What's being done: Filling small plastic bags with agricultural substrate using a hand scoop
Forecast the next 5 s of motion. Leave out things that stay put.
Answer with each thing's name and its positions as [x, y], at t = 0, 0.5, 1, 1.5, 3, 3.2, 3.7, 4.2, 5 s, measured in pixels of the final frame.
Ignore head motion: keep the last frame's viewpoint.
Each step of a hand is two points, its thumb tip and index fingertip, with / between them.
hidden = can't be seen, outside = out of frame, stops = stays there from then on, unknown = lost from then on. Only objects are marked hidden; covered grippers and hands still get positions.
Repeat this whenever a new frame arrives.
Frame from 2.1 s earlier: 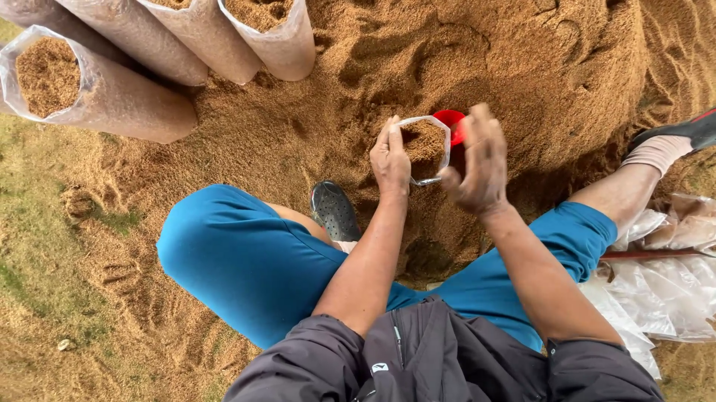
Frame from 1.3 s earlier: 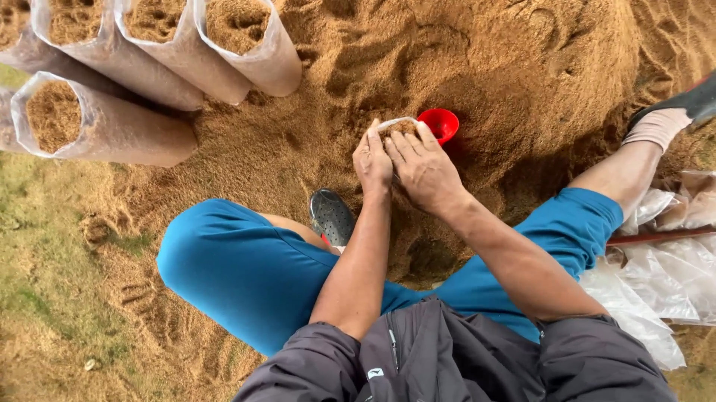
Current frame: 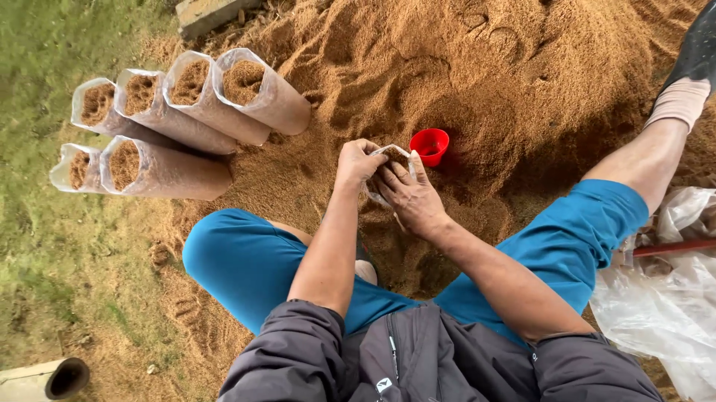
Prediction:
left hand: [385, 162]/[382, 155] [384, 163]/[389, 156] [381, 161]/[368, 152] [375, 173]/[363, 176] [379, 179]/[367, 180] [378, 187]/[370, 186] [377, 174]/[370, 166] [365, 172]/[364, 166] [365, 173]/[366, 169]
right hand: [401, 205]/[377, 177] [401, 210]/[379, 182] [396, 206]/[377, 176] [392, 197]/[379, 176] [405, 193]/[392, 184] [405, 191]/[406, 192] [407, 192]/[395, 173] [410, 188]/[407, 185] [451, 166]/[450, 161]

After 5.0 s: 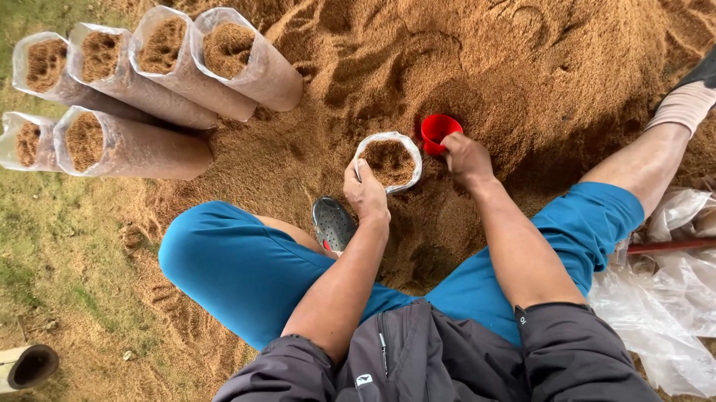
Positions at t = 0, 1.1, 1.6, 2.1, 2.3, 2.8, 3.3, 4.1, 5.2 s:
red plastic funnel scoop: [440, 132] [485, 172] [480, 166] [468, 148] [439, 161] [412, 172] [456, 127] [430, 143] [430, 143]
left hand: [360, 165]/[360, 159] [367, 161]/[364, 160] [369, 159]/[361, 153] [370, 157]/[365, 148] [372, 156]/[366, 147] [372, 158]/[368, 147] [372, 157]/[366, 144] [373, 150]/[374, 142] [384, 167]/[370, 172]
right hand: [447, 155]/[446, 150] [485, 173]/[489, 163] [481, 170]/[491, 165] [456, 166]/[477, 158] [432, 182]/[452, 169] [405, 147]/[416, 156] [487, 104]/[470, 119] [401, 191]/[388, 163] [399, 188]/[389, 172]

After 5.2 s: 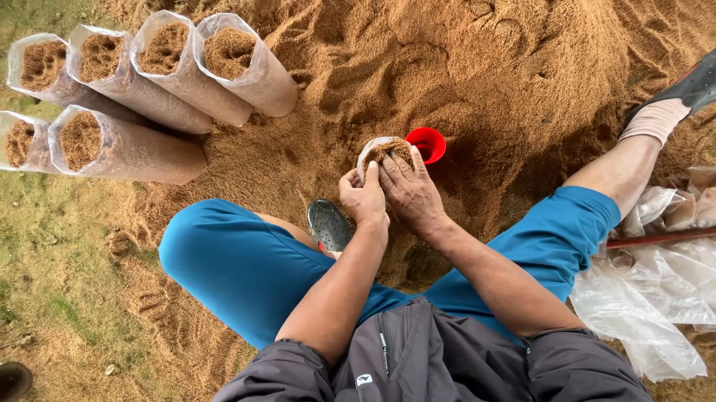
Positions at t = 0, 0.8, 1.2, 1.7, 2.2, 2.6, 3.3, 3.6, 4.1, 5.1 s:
red plastic funnel scoop: [426, 144] [426, 144] [426, 144] [426, 144] [426, 144] [426, 144] [426, 144] [426, 144] [438, 139] [475, 157]
left hand: [376, 163]/[362, 168] [390, 150]/[390, 150] [373, 152]/[366, 150] [362, 165]/[355, 159] [368, 169]/[358, 172] [373, 169]/[358, 167] [358, 159]/[348, 160] [371, 166]/[351, 172] [372, 163]/[350, 169] [371, 158]/[354, 156]
right hand: [390, 183]/[381, 167] [389, 207]/[376, 174] [387, 201]/[377, 171] [390, 191]/[381, 172] [406, 153]/[409, 133] [401, 159]/[407, 136] [385, 181]/[377, 157] [426, 145]/[417, 139] [453, 153]/[450, 148] [484, 158]/[486, 158]

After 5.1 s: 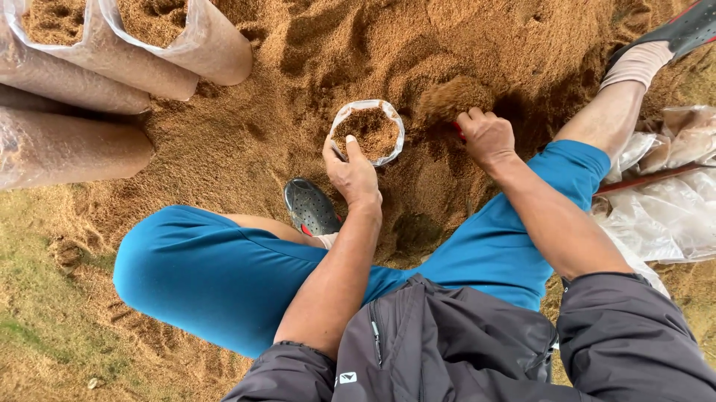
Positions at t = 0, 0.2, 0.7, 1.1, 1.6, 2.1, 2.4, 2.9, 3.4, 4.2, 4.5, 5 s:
red plastic funnel scoop: [456, 124] [448, 116] [425, 134] [388, 149] [413, 110] [402, 93] stops
small clear plastic bag of substrate: [368, 133] [370, 132] [372, 130] [369, 128] [372, 130] [374, 130] [366, 126] [365, 128] [365, 128] [354, 123] [349, 121] [344, 127]
left hand: [350, 136]/[329, 134] [350, 134]/[335, 132] [348, 130]/[336, 123] [345, 130]/[335, 121] [343, 136]/[335, 124] [345, 133]/[336, 120] [339, 130]/[336, 118] [342, 134]/[341, 119] [339, 134]/[340, 119] [330, 140]/[323, 130] [323, 142]/[315, 132] [329, 138]/[321, 132]
right hand: [466, 124]/[469, 124] [466, 117]/[466, 121] [430, 149]/[440, 138] [391, 147]/[397, 140] [424, 78]/[424, 93] [404, 112]/[419, 62] [376, 175]/[351, 127] [372, 175]/[357, 132] [383, 190]/[358, 140] [382, 168]/[359, 137] [384, 160]/[358, 134] [359, 147]/[343, 126]

